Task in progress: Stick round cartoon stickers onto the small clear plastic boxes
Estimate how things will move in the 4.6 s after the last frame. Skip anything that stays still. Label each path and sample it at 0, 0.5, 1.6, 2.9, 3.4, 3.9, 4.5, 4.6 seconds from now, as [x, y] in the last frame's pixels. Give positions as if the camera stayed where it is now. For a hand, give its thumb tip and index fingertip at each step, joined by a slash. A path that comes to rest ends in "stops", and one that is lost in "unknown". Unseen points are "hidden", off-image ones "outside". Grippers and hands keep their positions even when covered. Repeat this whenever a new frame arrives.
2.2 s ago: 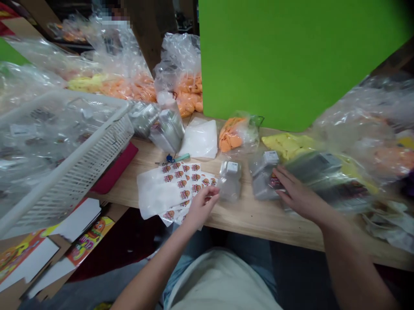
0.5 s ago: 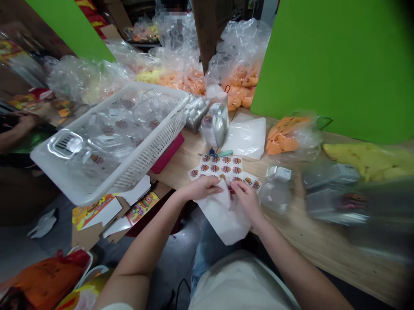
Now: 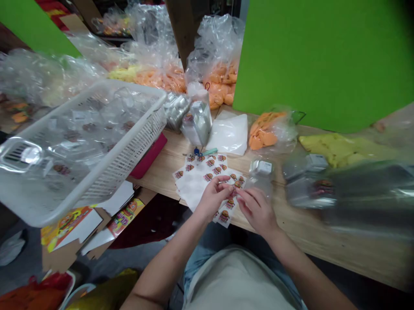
white sticker backing sheet: [199, 185] [199, 185] [199, 185] [201, 194] [207, 198] [209, 197] [206, 185] [206, 185]
small clear plastic box: [260, 177] [262, 180] [261, 177] [324, 179] stops
round cartoon sticker: [234, 192] [265, 188] [263, 184] [326, 188] stops
round cartoon sticker: hidden hidden hidden hidden [218, 182] [221, 181] [254, 185] [255, 200]
left hand: [235, 187]/[231, 181] [262, 202]/[261, 178] [242, 181]/[240, 177] [202, 182]/[200, 182] [209, 178]/[209, 183] [209, 178]/[206, 179] [249, 196]/[244, 188] [256, 200]/[247, 187]
right hand: [241, 202]/[239, 190] [273, 185]/[275, 177] [260, 194]/[264, 174] [213, 197]/[211, 189] [222, 180]/[217, 181] [223, 177]/[220, 179] [255, 200]/[258, 184] [264, 196]/[263, 184]

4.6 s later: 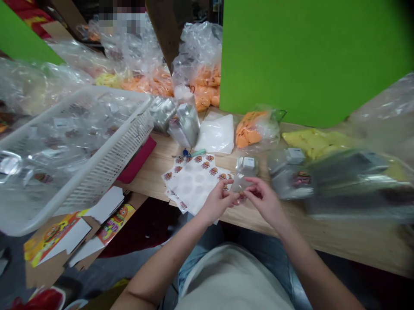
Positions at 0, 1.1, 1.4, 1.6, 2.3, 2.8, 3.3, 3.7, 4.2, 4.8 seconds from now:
white sticker backing sheet: [193, 186] [193, 186] [193, 186] [193, 186] [193, 186] [193, 186] [198, 193] [194, 202] [201, 207] [194, 187]
small clear plastic box: [246, 173] [248, 175] [248, 173] [248, 170] [309, 168] [303, 171] stops
round cartoon sticker: [240, 195] [247, 183] [247, 180] [250, 178] [312, 178] [305, 179] stops
round cartoon sticker: hidden hidden hidden hidden hidden hidden [199, 162] [201, 171] [210, 174] [224, 181]
left hand: [239, 195]/[232, 183] [245, 191]/[249, 185] [239, 188]/[243, 177] [234, 178]/[234, 174] [246, 167]/[243, 175] [230, 173]/[226, 167] [195, 176]/[195, 169] [196, 176]/[198, 178] [202, 181]/[203, 185] [222, 179]/[220, 173]
right hand: [247, 190]/[247, 180] [251, 179]/[250, 168] [246, 188]/[250, 168] [246, 187]/[254, 164] [314, 191]/[311, 169] [256, 191]/[252, 176] [204, 169]/[205, 159] [204, 177]/[204, 165] [213, 172]/[209, 177] [227, 198]/[228, 182]

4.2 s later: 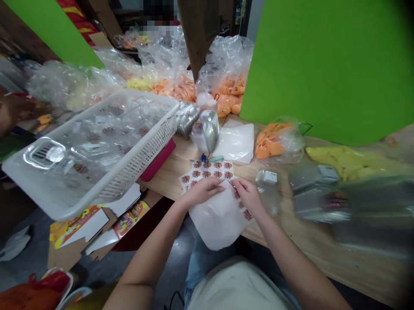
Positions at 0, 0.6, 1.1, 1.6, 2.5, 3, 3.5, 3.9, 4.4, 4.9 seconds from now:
white sticker backing sheet: [219, 215] [210, 193] [210, 193] [210, 193] [210, 193] [216, 200] [211, 207] [219, 212] [210, 194] [204, 190]
small clear plastic box: [268, 190] [268, 190] [270, 191] [270, 190] [276, 188] [338, 193] stops
round cartoon sticker: [232, 183] [247, 193] [272, 198] [270, 197] [279, 198] [342, 203] [339, 201] stops
round cartoon sticker: hidden hidden hidden hidden hidden hidden [225, 185] [228, 189] [253, 179] [252, 199]
left hand: [224, 189]/[224, 194] [247, 191]/[242, 183] [268, 211]/[267, 184] [266, 210]/[266, 185] [272, 197]/[270, 193] [214, 175]/[209, 169] [214, 182]/[215, 185] [222, 184]/[224, 171] [212, 172]/[219, 160] [249, 191]/[252, 202]
right hand: [235, 181]/[229, 185] [249, 211]/[251, 194] [277, 194]/[277, 182] [273, 192]/[273, 181] [275, 211]/[282, 185] [342, 218]/[341, 192] [227, 184]/[228, 174] [228, 189]/[226, 187] [258, 176]/[256, 176] [258, 215]/[260, 196]

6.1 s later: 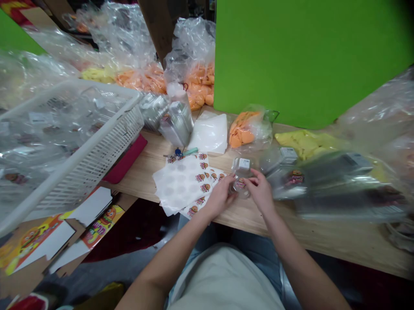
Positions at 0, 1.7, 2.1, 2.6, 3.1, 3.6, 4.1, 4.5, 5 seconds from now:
small clear plastic box: [242, 177] [265, 179] [296, 171] stops
small clear plastic box: hidden [230, 179] [243, 175] [237, 189] stops
round cartoon sticker: [240, 184] hidden [299, 181] [298, 178] stops
round cartoon sticker: hidden hidden hidden hidden [196, 183] [201, 176] [201, 176] hidden hidden
left hand: [235, 195]/[237, 180] [218, 174]/[223, 184] [236, 172]/[234, 175] [190, 191]/[191, 185] [193, 193]/[200, 194] [195, 190]/[198, 190] stops
right hand: [244, 178]/[250, 169] [263, 191]/[265, 168] [300, 188]/[298, 167] [225, 196]/[227, 181] [206, 199]/[200, 191] [202, 196]/[201, 190] [203, 192]/[204, 187] [210, 187]/[207, 190] [204, 193]/[202, 188]

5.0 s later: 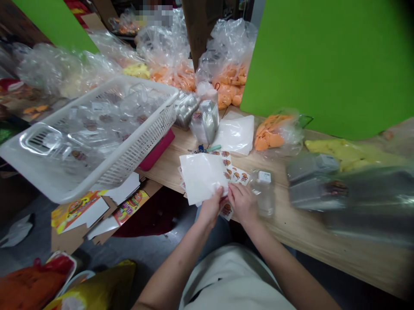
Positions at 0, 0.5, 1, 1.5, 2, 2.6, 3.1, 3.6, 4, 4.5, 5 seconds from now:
white sticker backing sheet: [204, 177] [203, 176] [185, 173] [185, 173] [185, 173] [185, 173] [185, 173] [191, 174] [199, 176] [215, 198] [229, 202]
small clear plastic box: [263, 192] [263, 192] [263, 192] [265, 192] [266, 192] [268, 190] [320, 181] [334, 180] stops
round cartoon sticker: [228, 185] [230, 184] [239, 196] [266, 198] [263, 200] [265, 198] [318, 193] [336, 189] stops
round cartoon sticker: hidden hidden [201, 160] [201, 160] [201, 160] [201, 160] [201, 160] [207, 167] [216, 169] [228, 179] [240, 182]
left hand: [223, 188]/[224, 186] [223, 188]/[223, 187] [239, 191]/[240, 193] [267, 215]/[260, 187] [264, 213]/[267, 198] [259, 204]/[255, 188] [279, 197]/[276, 192] [199, 185]/[200, 182] [199, 186]/[195, 174] [222, 180]/[222, 184] [238, 189]/[241, 189]
right hand: [231, 190]/[228, 186] [233, 187]/[229, 188] [246, 205]/[242, 194] [276, 193]/[276, 183] [270, 196]/[269, 184] [267, 208]/[275, 185] [325, 212]/[325, 186] [250, 193]/[246, 183] [216, 176]/[216, 172] [230, 187]/[229, 180] [246, 184]/[240, 184]

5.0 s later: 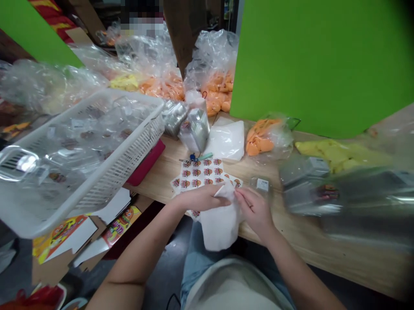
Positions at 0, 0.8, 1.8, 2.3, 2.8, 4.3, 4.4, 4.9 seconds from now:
white sticker backing sheet: [220, 218] [236, 132] [229, 138] stops
small clear plastic box: [260, 196] [260, 196] [260, 196] [263, 200] [263, 199] [330, 184] [329, 188] [329, 188]
round cartoon sticker: [232, 193] [275, 188] [263, 224] [262, 208] [260, 209] [332, 195] stops
left hand: [229, 203]/[232, 203] [233, 130]/[231, 123] [260, 225]/[266, 230] [258, 223]/[256, 197] [257, 224]/[256, 200] [259, 221]/[261, 199] [260, 223]/[262, 200] [205, 203]/[198, 189]
right hand: [237, 196]/[232, 196] [286, 188]/[282, 185] [273, 227]/[275, 203] [266, 207]/[267, 197] [264, 208]/[266, 197] [343, 208]/[330, 184] [333, 211]/[327, 187] [228, 212]/[220, 201]

